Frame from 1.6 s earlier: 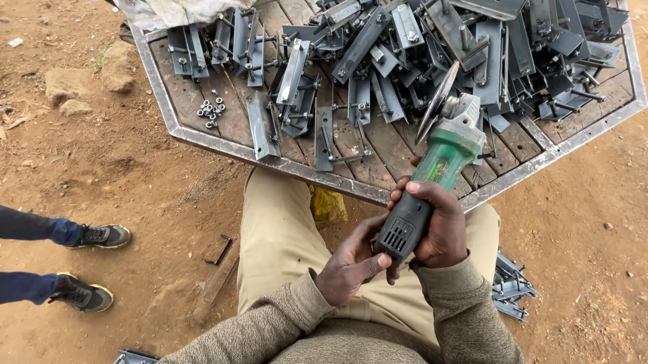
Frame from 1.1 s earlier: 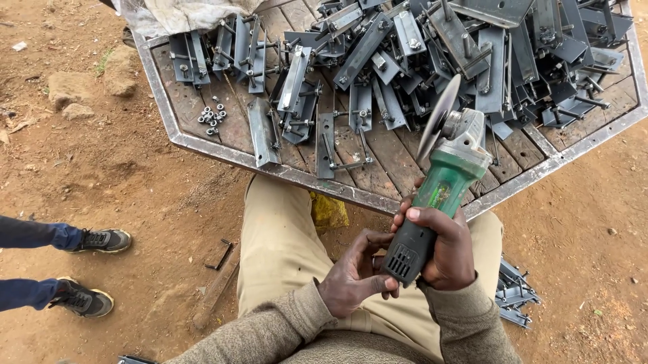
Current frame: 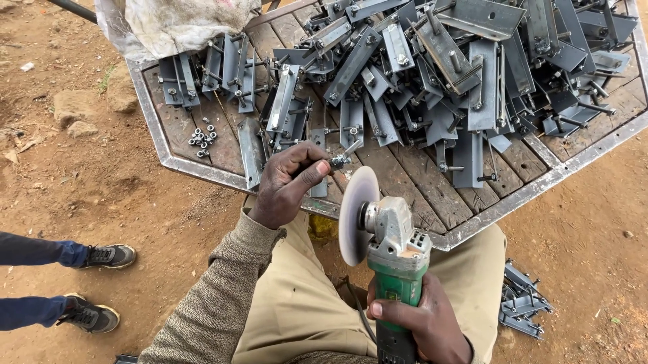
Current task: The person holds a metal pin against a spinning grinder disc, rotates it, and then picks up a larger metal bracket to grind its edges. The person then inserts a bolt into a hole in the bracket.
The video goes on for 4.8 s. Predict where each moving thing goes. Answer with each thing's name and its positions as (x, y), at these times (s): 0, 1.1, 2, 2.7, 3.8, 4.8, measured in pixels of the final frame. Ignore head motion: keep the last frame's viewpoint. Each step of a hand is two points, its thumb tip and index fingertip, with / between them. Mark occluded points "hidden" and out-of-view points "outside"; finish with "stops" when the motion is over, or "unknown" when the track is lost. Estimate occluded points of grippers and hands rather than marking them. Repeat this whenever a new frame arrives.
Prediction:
green angle grinder: (397, 271) (385, 281) (382, 287) (382, 289) (377, 295) (374, 295)
flat metal strip with two bolt pins: (328, 166) (334, 174) (330, 179) (329, 183) (325, 187) (320, 189)
left hand: (327, 163)/(328, 172) (327, 174)/(329, 182) (325, 179)/(331, 183) (324, 182)/(325, 191) (317, 189)/(318, 195) (312, 192)/(311, 198)
right hand: (371, 309)/(376, 290) (357, 318)/(362, 307) (355, 324)/(361, 309) (353, 328)/(362, 319) (353, 336)/(358, 311) (354, 339)/(355, 307)

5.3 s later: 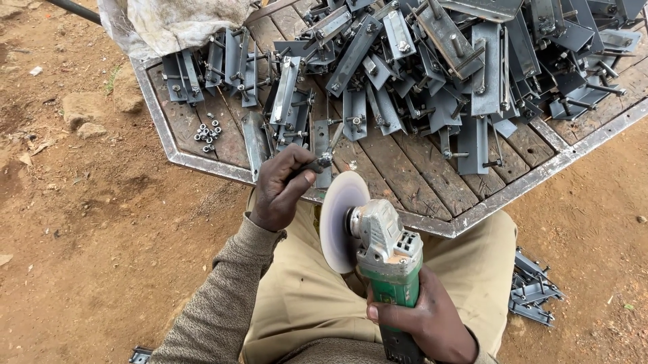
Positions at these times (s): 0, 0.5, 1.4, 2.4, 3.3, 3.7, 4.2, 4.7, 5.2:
green angle grinder: (391, 275) (417, 249) (421, 219) (402, 259) (396, 262) (396, 263) (396, 264) (396, 262) (399, 258)
flat metal strip with two bolt pins: (312, 167) (327, 174) (335, 178) (341, 161) (336, 164) (335, 164) (335, 165) stops
left hand: (312, 173)/(312, 174) (333, 178)/(335, 170) (334, 183)/(343, 176) (336, 167)/(342, 167) (331, 170)/(337, 170) (330, 170)/(337, 172) (328, 173)/(340, 166) (327, 172)/(331, 168) (325, 175)/(330, 173)
right hand: (365, 311)/(371, 291) (387, 273)/(408, 244) (396, 238)/(427, 217) (372, 290)/(379, 275) (368, 294)/(376, 283) (367, 294)/(376, 281) (367, 298)/(375, 284) (369, 296)/(375, 286) (370, 291)/(378, 276)

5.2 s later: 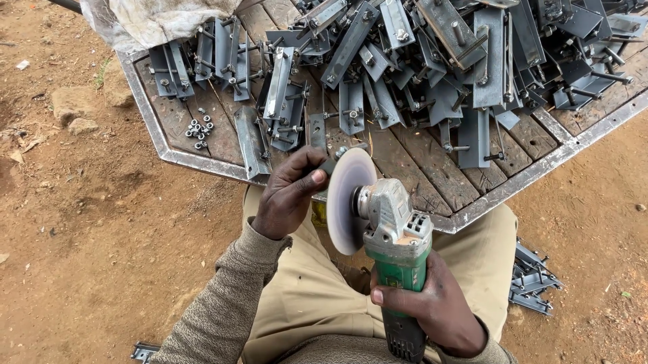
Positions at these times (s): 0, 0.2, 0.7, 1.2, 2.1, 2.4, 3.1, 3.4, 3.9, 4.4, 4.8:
green angle grinder: (399, 259) (393, 269) (394, 266) (396, 261) (403, 260) (400, 264) (417, 256) (435, 228) (425, 223) stops
flat metal strip with two bolt pins: (327, 166) (326, 161) (330, 166) (328, 162) (327, 164) (330, 162) (316, 162) (329, 174) (336, 182) (336, 184) (334, 179)
left hand: (321, 173)/(326, 171) (319, 166)/(325, 166) (322, 173)/(331, 171) (332, 168)/(333, 165) (327, 174)/(325, 171) (325, 171)/(329, 171) (324, 167)/(325, 165) (335, 176)/(338, 174) (335, 192)/(345, 180) stops
right hand: (368, 294)/(377, 277) (364, 306)/(374, 298) (366, 301)/(376, 294) (368, 295)/(379, 270) (371, 296)/(381, 286) (369, 301)/(379, 290) (384, 287)/(396, 265) (402, 248)/(431, 219) (401, 241)/(436, 210) (400, 240)/(435, 204) (399, 238)/(432, 212)

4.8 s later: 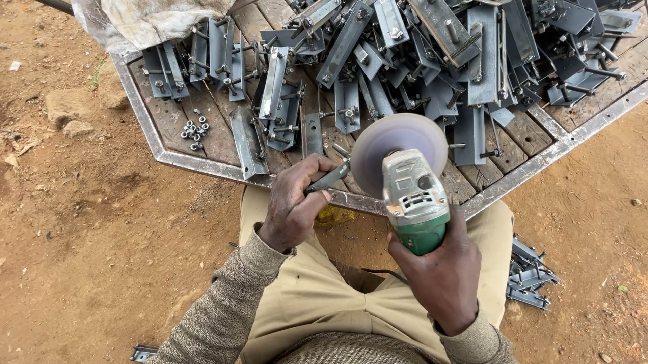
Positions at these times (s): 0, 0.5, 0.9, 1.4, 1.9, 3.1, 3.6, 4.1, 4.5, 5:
green angle grinder: (420, 222) (438, 226) (425, 233) (417, 230) (422, 234) (408, 233) (406, 237) (408, 234) stops
flat metal strip with two bolt pins: (328, 179) (322, 149) (327, 147) (336, 156) (317, 142) (320, 138) (322, 141) (327, 144) (328, 146) (322, 147)
left hand: (328, 194)/(337, 182) (319, 149)/(311, 144) (319, 148)/(316, 150) (331, 156)/(332, 162) (303, 141)/(302, 140) (313, 140)/(311, 143) (314, 139)/(314, 144) (320, 142)/(324, 149) (323, 144)/(326, 151) (315, 144)/(316, 150)
right hand: (394, 237)/(427, 211) (403, 243)/(435, 214) (399, 254)/(433, 211) (393, 250)/(422, 229) (395, 258)/(422, 223) (386, 261)/(412, 232) (386, 263)/(412, 228) (386, 261)/(414, 236) stops

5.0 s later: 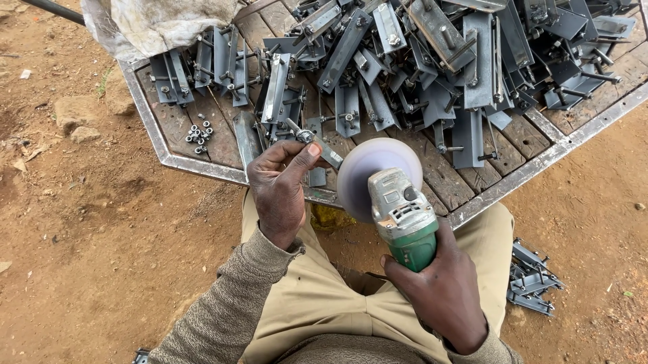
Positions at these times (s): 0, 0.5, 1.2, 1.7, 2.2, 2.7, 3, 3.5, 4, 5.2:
green angle grinder: (409, 234) (408, 234) (416, 236) (415, 240) (411, 240) (406, 250) (405, 251) (406, 252) (407, 257) (401, 260)
flat metal strip with two bolt pins: (323, 150) (319, 147) (321, 149) (320, 147) (322, 146) (316, 143) (314, 144) (316, 144) (311, 144) (308, 148)
left hand: (316, 146)/(317, 152) (314, 138)/(314, 150) (311, 142)/(313, 151) (306, 140)/(306, 147) (310, 141)/(315, 146) (304, 141)/(302, 141) (302, 140)/(302, 139) (303, 143)/(298, 139) (296, 140)/(295, 137) (295, 142)/(291, 141)
right hand: (388, 260)/(414, 234) (388, 260)/(416, 234) (394, 260)/(420, 239) (390, 265)/(412, 229) (384, 266)/(405, 227) (378, 278)/(396, 237) (378, 279)/(393, 239) (378, 280)/(394, 241) (378, 283)/(395, 241) (373, 288)/(392, 246)

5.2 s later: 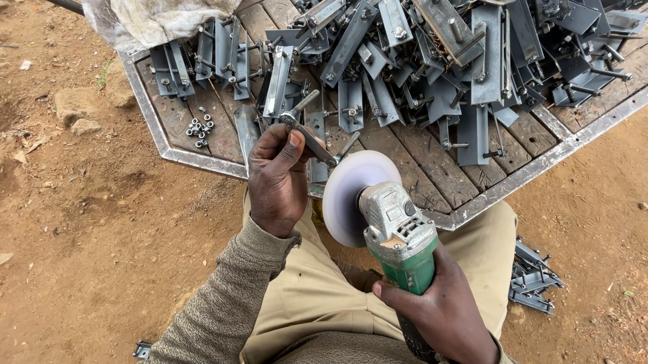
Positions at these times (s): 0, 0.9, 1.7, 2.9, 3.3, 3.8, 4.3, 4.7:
green angle grinder: (404, 258) (413, 253) (418, 235) (458, 226) (465, 224) (450, 213) (413, 227) (380, 248)
flat metal strip with two bolt pins: (312, 143) (323, 154) (326, 174) (360, 187) (375, 185) (368, 183) stops
steel angle bracket with holes: (318, 133) (318, 133) (318, 133) (318, 133) (318, 133) (315, 145) (269, 113) (257, 104)
left hand: (297, 137)/(294, 135) (325, 149)/(326, 158) (324, 163)/(330, 175) (363, 193)/(369, 188) (364, 184)/(376, 181) (312, 149)/(316, 154) (286, 111)/(293, 106) (293, 114)/(297, 112)
right hand: (375, 286)/(394, 243) (382, 281)/(401, 240) (386, 258)/(416, 220) (415, 247)/(445, 219) (421, 246)/(446, 219) (408, 238)/(426, 221) (381, 255)/(399, 217) (353, 281)/(372, 235)

